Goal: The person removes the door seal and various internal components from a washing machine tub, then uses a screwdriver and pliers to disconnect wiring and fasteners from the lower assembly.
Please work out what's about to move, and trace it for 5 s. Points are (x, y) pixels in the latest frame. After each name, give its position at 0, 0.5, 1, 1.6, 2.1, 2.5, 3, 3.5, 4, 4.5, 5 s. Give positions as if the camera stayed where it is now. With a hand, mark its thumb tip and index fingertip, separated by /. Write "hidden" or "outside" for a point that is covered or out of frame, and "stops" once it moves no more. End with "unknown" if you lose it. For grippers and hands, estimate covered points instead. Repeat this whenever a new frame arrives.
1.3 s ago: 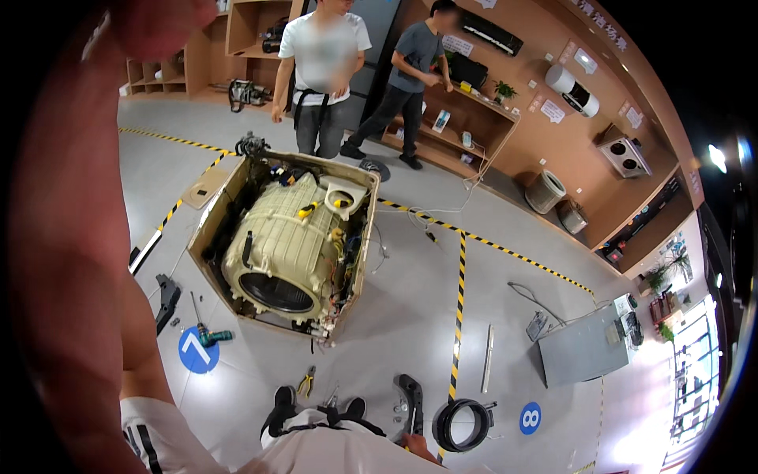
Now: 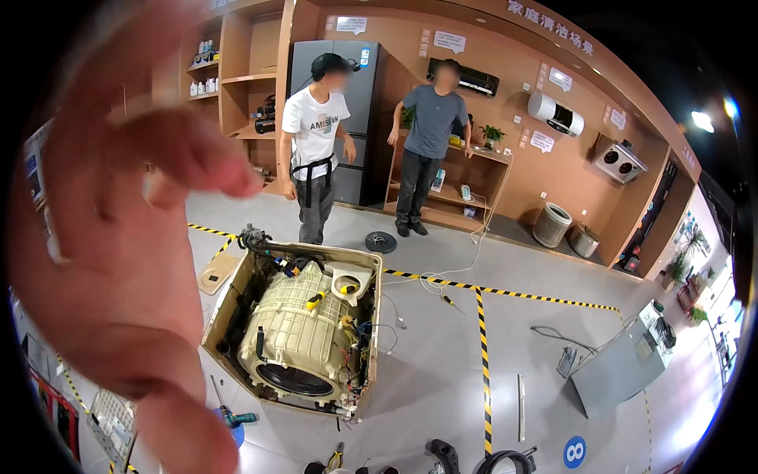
metal socket wrench: hidden outside outside outside outside outside (421, 473) (432, 473) (422, 465) (410, 460) (417, 472)
left hand: (251, 368)/(231, 247) (296, 427)/(289, 415) (288, 465)/(283, 471) outside outside outside outside outside outside outside outside
right hand: (416, 464)/(416, 467) outside outside outside outside outside outside outside outside outside outside

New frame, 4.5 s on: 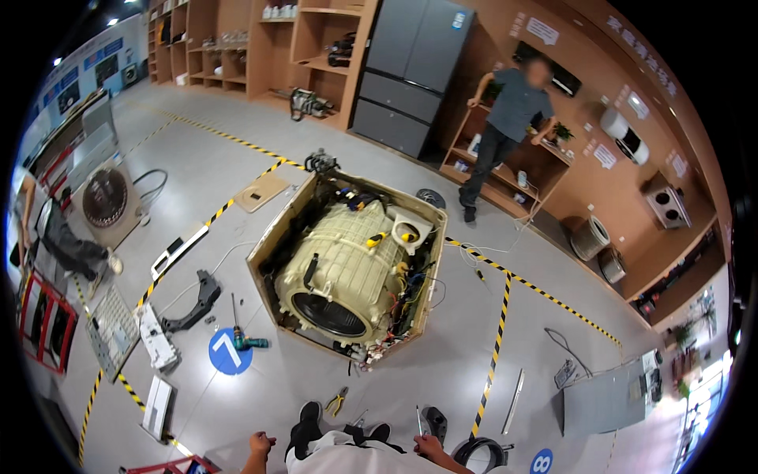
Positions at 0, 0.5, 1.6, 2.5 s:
right hand: (416, 439)/(416, 445) (413, 453)/(413, 456) stops

